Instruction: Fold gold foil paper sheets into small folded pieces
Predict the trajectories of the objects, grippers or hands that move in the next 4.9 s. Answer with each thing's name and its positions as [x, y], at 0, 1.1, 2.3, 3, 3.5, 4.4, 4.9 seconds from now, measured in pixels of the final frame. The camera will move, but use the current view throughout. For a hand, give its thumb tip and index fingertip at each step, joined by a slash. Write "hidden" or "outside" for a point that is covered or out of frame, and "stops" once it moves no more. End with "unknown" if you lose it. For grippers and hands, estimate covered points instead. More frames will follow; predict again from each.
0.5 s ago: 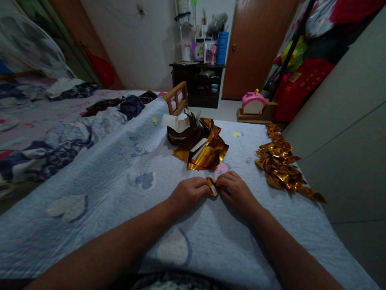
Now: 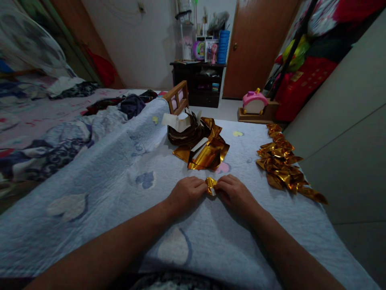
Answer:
left hand: [207, 191]/[207, 192] [205, 191]/[203, 193] [205, 185]/[202, 191] [207, 191]/[204, 190] [207, 187]/[205, 191] [203, 184]/[201, 184] [207, 184]/[208, 184]
right hand: [218, 190]/[214, 192] [218, 191]/[214, 194] [219, 184]/[216, 185] [216, 189]/[214, 191] [218, 188]/[218, 191] [214, 185]/[218, 187] [218, 183]/[218, 188]

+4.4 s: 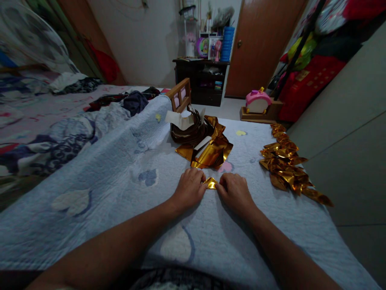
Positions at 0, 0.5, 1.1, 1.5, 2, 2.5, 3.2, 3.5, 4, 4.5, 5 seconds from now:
small folded gold foil piece: [211, 184] [214, 182] [214, 182] [216, 182] [216, 183] [217, 186] [222, 191] [230, 183] [220, 190] [223, 194] [220, 190]
left hand: [206, 183]/[204, 183] [210, 183]/[211, 183] [214, 186]/[213, 191] [214, 187]/[210, 192] [214, 187]/[207, 193] [214, 192]/[207, 197] [216, 191]/[212, 200] [209, 183]/[205, 190] [215, 187]/[207, 197] [216, 189]/[210, 197] [215, 187]/[212, 194]
right hand: [217, 184]/[220, 187] [221, 183]/[221, 187] [217, 188]/[221, 193] [216, 188]/[219, 193] [225, 188]/[230, 194] [220, 187]/[218, 183] [219, 182]/[223, 189] [231, 174]/[235, 182] [216, 185]/[220, 190] [216, 185]/[216, 192] [219, 188]/[225, 193]

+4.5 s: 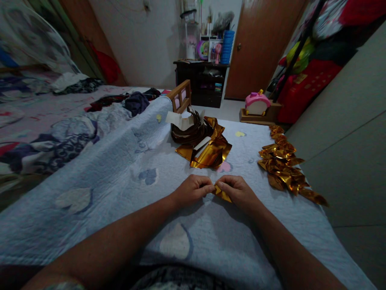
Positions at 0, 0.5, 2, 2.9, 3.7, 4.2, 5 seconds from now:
small folded gold foil piece: [222, 193] [219, 189] [213, 182] [211, 182] [212, 185] [212, 187] [214, 190]
left hand: [215, 188]/[209, 196] [215, 186]/[211, 193] [212, 176]/[211, 178] [213, 186]/[212, 185] [210, 187]/[213, 186] [205, 186]/[212, 186] [210, 190]/[215, 187]
right hand: [215, 184]/[215, 191] [218, 187]/[224, 192] [217, 190]/[218, 185] [220, 185]/[220, 188] [219, 188]/[216, 189] [219, 188]/[217, 189] [216, 191]/[219, 194]

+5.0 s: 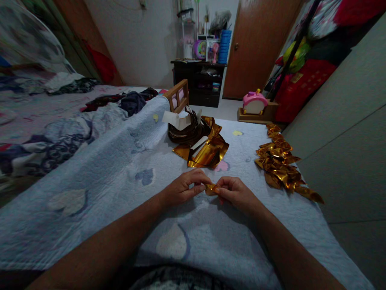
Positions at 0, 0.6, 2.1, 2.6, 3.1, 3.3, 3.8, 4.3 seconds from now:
left hand: [207, 189]/[212, 186] [207, 186]/[206, 181] [207, 190]/[206, 187] stops

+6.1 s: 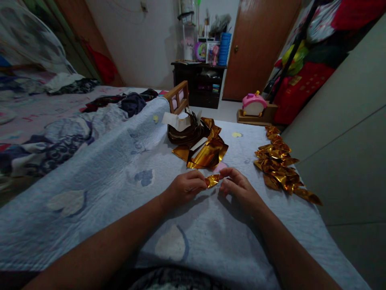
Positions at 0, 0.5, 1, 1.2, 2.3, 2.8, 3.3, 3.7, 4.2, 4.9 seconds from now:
small folded gold foil piece: [212, 180] [218, 183] [277, 163] [288, 168] hidden hidden hidden hidden hidden hidden
gold foil sheet with white back: [206, 155] [206, 155] [206, 155] [206, 155] [206, 155] [207, 153] [207, 155] [208, 153] [212, 150] [222, 191]
left hand: [205, 188]/[208, 191] [206, 190]/[216, 187] [203, 186]/[211, 182] [203, 186]/[210, 185] [202, 174]/[207, 162] [213, 165]/[215, 159] [207, 162]/[208, 166] [206, 162]/[207, 163] [202, 156]/[205, 157] [201, 190]/[208, 190]
right hand: [221, 181]/[220, 176] [222, 178]/[226, 181] [282, 160]/[281, 160] [298, 163]/[298, 161] [222, 178]/[217, 174] [222, 178]/[218, 176] [224, 179]/[219, 177] [224, 179]/[219, 177] [225, 179]/[221, 177] [232, 170]/[227, 171]

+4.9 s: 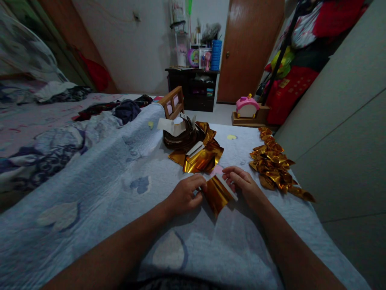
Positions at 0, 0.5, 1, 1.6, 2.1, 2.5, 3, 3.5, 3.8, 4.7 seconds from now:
gold foil sheet with white back: [218, 194] [213, 195] [213, 189] [215, 187] [211, 194] [208, 202] [211, 204] [210, 200] [210, 198] [209, 195]
left hand: [198, 195]/[205, 194] [197, 192]/[200, 196] [203, 193]/[208, 181] [191, 182]/[204, 176] [195, 183]/[199, 174] [202, 185]/[202, 179] [202, 193]/[212, 187] [202, 189]/[206, 185] [205, 185]/[205, 187] [201, 186]/[201, 188]
right hand: [228, 173]/[223, 174] [222, 184]/[218, 170] [226, 177]/[225, 176] [229, 189]/[226, 186] [226, 208]/[218, 205] [221, 217]/[210, 212] [220, 213]/[212, 215] [215, 193]/[215, 201] [214, 191]/[214, 196] [218, 189]/[215, 185]

